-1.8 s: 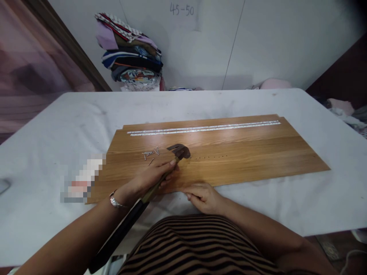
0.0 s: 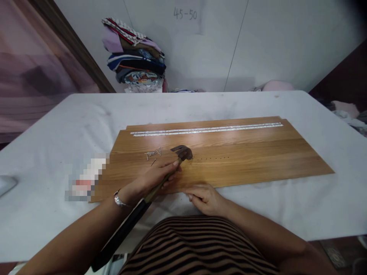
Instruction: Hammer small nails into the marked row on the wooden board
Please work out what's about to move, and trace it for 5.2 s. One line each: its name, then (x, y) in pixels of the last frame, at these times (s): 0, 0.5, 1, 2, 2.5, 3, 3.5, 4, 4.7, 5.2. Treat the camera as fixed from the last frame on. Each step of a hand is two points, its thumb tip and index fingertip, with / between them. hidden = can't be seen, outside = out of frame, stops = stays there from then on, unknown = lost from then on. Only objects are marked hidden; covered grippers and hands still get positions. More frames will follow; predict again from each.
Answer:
claw hammer with black grip: (149, 201) (148, 199) (148, 199) (148, 198) (148, 199) (150, 193) (194, 146) (224, 183) (233, 190) (229, 194)
left hand: (178, 163)/(179, 172) (178, 161)/(179, 171) (178, 162)/(179, 171) (178, 162)/(180, 171) (178, 162)/(180, 172) (176, 151)/(180, 162) (173, 101)/(184, 115) (200, 159)/(202, 160) (185, 167)/(187, 170) (184, 167)/(187, 168)
right hand: (190, 196)/(181, 196) (191, 196)/(181, 197) (190, 196)/(181, 197) (191, 196)/(181, 196) (190, 196)/(181, 196) (190, 198)/(181, 198) (206, 166)/(195, 159) (208, 158)/(207, 161) (206, 162)/(200, 155) (201, 166)/(198, 164)

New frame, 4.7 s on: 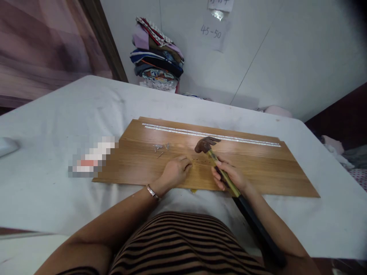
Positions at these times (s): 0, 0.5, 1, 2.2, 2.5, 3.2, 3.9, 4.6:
claw hammer with black grip: (235, 192) (230, 196) (229, 198) stops
right hand: (215, 163)/(207, 156) (209, 166)/(204, 164) (208, 168)/(210, 175) (207, 172)/(206, 172) (207, 172)/(208, 174) (208, 171)/(207, 171) (207, 172)/(206, 171) (208, 172)/(208, 173)

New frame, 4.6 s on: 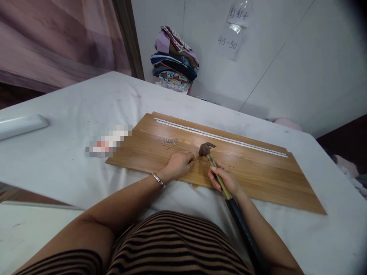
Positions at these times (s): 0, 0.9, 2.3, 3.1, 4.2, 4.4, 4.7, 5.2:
claw hammer with black grip: (228, 196) (227, 197) (228, 197) hidden (159, 164) (160, 164) (158, 167) (157, 170)
right hand: (212, 167)/(211, 169) (211, 168)/(209, 169) (211, 167)/(210, 170) (210, 144)/(213, 126) (193, 179)/(187, 181) stops

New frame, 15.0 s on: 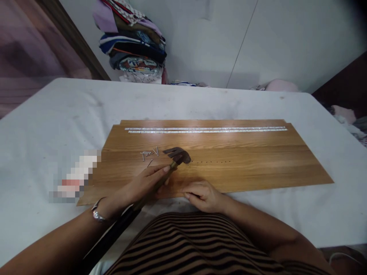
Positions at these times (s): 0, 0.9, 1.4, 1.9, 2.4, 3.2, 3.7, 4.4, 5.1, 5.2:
left hand: (173, 169)/(169, 184) (172, 167)/(172, 178) (172, 164)/(172, 173) (173, 165)/(173, 173) (175, 165)/(173, 178) (175, 164)/(175, 172) (177, 167)/(173, 179) (177, 167)/(175, 179) (176, 167)/(175, 176) (176, 166)/(175, 173)

